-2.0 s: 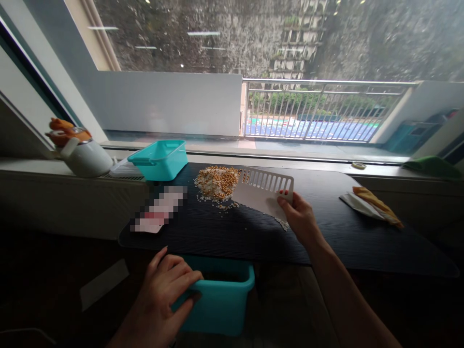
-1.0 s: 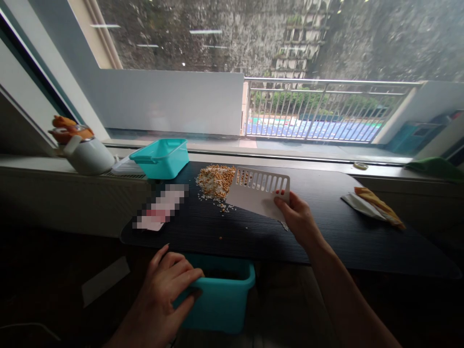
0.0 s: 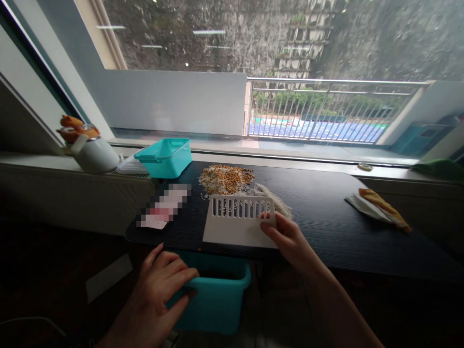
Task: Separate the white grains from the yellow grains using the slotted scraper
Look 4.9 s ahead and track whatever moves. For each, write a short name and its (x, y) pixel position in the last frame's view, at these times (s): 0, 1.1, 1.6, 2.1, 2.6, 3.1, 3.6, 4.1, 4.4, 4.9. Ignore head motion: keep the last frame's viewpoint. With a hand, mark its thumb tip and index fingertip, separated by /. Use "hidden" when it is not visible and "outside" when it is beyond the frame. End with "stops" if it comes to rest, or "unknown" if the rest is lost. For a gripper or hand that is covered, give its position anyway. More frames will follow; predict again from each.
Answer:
white slotted scraper: (241, 220) (252, 185) (253, 190) (257, 197) (212, 209) (265, 196) (259, 199) (264, 199) (263, 198) (258, 197)
teal plastic bin: (209, 292) (213, 289) (213, 289) (217, 290) (176, 287) (216, 293) stops
left hand: (185, 285)/(197, 278) (188, 284)/(202, 275) (189, 283)/(203, 274) (195, 283)/(204, 276) (155, 286)/(164, 275) (192, 284)/(204, 275) (199, 283)/(210, 274) stops
right hand: (262, 223)/(258, 221) (264, 191)/(261, 188) (266, 198)/(263, 195) (275, 206)/(270, 201) (231, 212)/(227, 210) (281, 205)/(279, 201) (276, 206)/(273, 201) (281, 206)/(278, 201) (280, 205)/(278, 200) (274, 202)/(272, 199)

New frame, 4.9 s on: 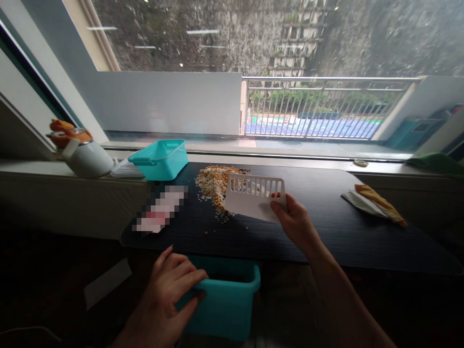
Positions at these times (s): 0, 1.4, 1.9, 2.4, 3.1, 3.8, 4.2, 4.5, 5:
white slotted scraper: (255, 197) (168, 232) (250, 212) (258, 197) (255, 198) (255, 216) (257, 198) (255, 200) (244, 232)
teal plastic bin: (218, 296) hidden (209, 294) (221, 295) (209, 297) stops
right hand: (271, 202)/(270, 198) (200, 234)/(192, 230) (266, 226)/(262, 220) (275, 210)/(272, 204) (271, 206)/(269, 202) (276, 222)/(274, 218) (273, 203)/(272, 200) (272, 205)/(270, 201) (267, 229)/(264, 227)

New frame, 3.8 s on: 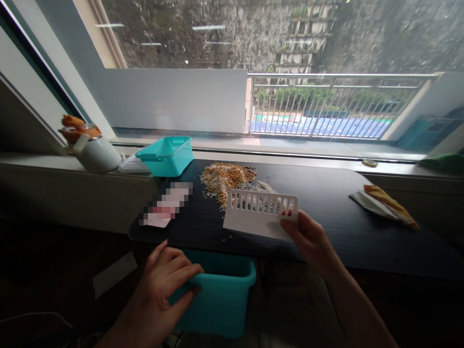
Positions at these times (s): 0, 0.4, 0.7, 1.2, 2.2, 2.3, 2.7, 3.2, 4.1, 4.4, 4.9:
white slotted scraper: (261, 214) (263, 195) (261, 198) (249, 229) (261, 200) (262, 198) (254, 202) (258, 202) (259, 201) (260, 198) (254, 203)
teal plastic bin: (214, 291) (215, 292) (215, 291) (215, 292) (216, 290) (216, 290) (215, 291) (203, 291) (209, 290) (212, 289) (212, 291)
left hand: (191, 280)/(203, 272) (191, 282)/(203, 273) (192, 281)/(204, 274) (193, 281)/(203, 275) (192, 282)/(204, 274) (193, 282)/(205, 274) (193, 281)/(207, 273) (182, 281)/(193, 271) (188, 279)/(199, 271) stops
right hand: (283, 221)/(280, 216) (280, 202)/(278, 199) (278, 203)/(276, 200) (274, 227)/(270, 225) (278, 206)/(275, 201) (279, 206)/(276, 202) (273, 211)/(270, 206) (277, 213)/(273, 208) (277, 208)/(273, 202) stops

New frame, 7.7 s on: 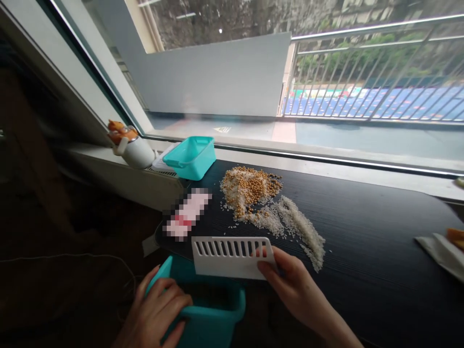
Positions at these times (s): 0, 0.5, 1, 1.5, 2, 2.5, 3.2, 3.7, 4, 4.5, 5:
white slotted scraper: (233, 257) (295, 224) (296, 217) (295, 222) (288, 227) (284, 225) (278, 219) (303, 257) (294, 258) (307, 207) (288, 223)
teal plastic bin: (199, 304) (228, 313) (234, 311) (223, 307) (222, 308) (223, 309) (224, 310) (231, 316) (233, 316) (232, 319) (236, 319)
left hand: (178, 312)/(189, 308) (208, 307)/(219, 311) (213, 310)/(223, 314) (203, 305)/(214, 307) (204, 304)/(215, 305) (205, 302)/(216, 306) (206, 302)/(219, 306) (210, 307)/(224, 309) (211, 307)/(225, 310) (211, 313)/(225, 316) (215, 310)/(230, 312)
right hand: (261, 259)/(255, 262) (312, 240)/(310, 233) (316, 232)/(313, 227) (315, 236)/(312, 230) (308, 241)/(305, 234) (303, 242)/(300, 235) (298, 233)/(295, 225) (331, 271)/(326, 259) (326, 272)/(321, 261) (325, 222)/(325, 218) (309, 233)/(304, 227)

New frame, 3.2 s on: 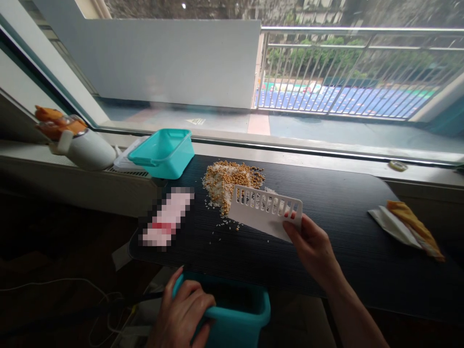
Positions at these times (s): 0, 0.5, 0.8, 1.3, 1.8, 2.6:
white slotted scraper: (265, 212) (290, 243) (282, 246) (291, 197) (275, 214) (284, 220)
teal plastic bin: (222, 312) (229, 316) (231, 316) (231, 320) (235, 317) (235, 318)
left hand: (201, 310)/(216, 310) (206, 313)/(221, 311) (207, 313)/(222, 312) (208, 319)/(224, 319) (212, 314)/(228, 313) (210, 315)/(227, 311)
right hand: (285, 223)/(281, 215) (315, 252)/(309, 242) (311, 253)/(305, 244) (307, 209)/(305, 205) (295, 221)/(289, 216) (306, 231)/(300, 224)

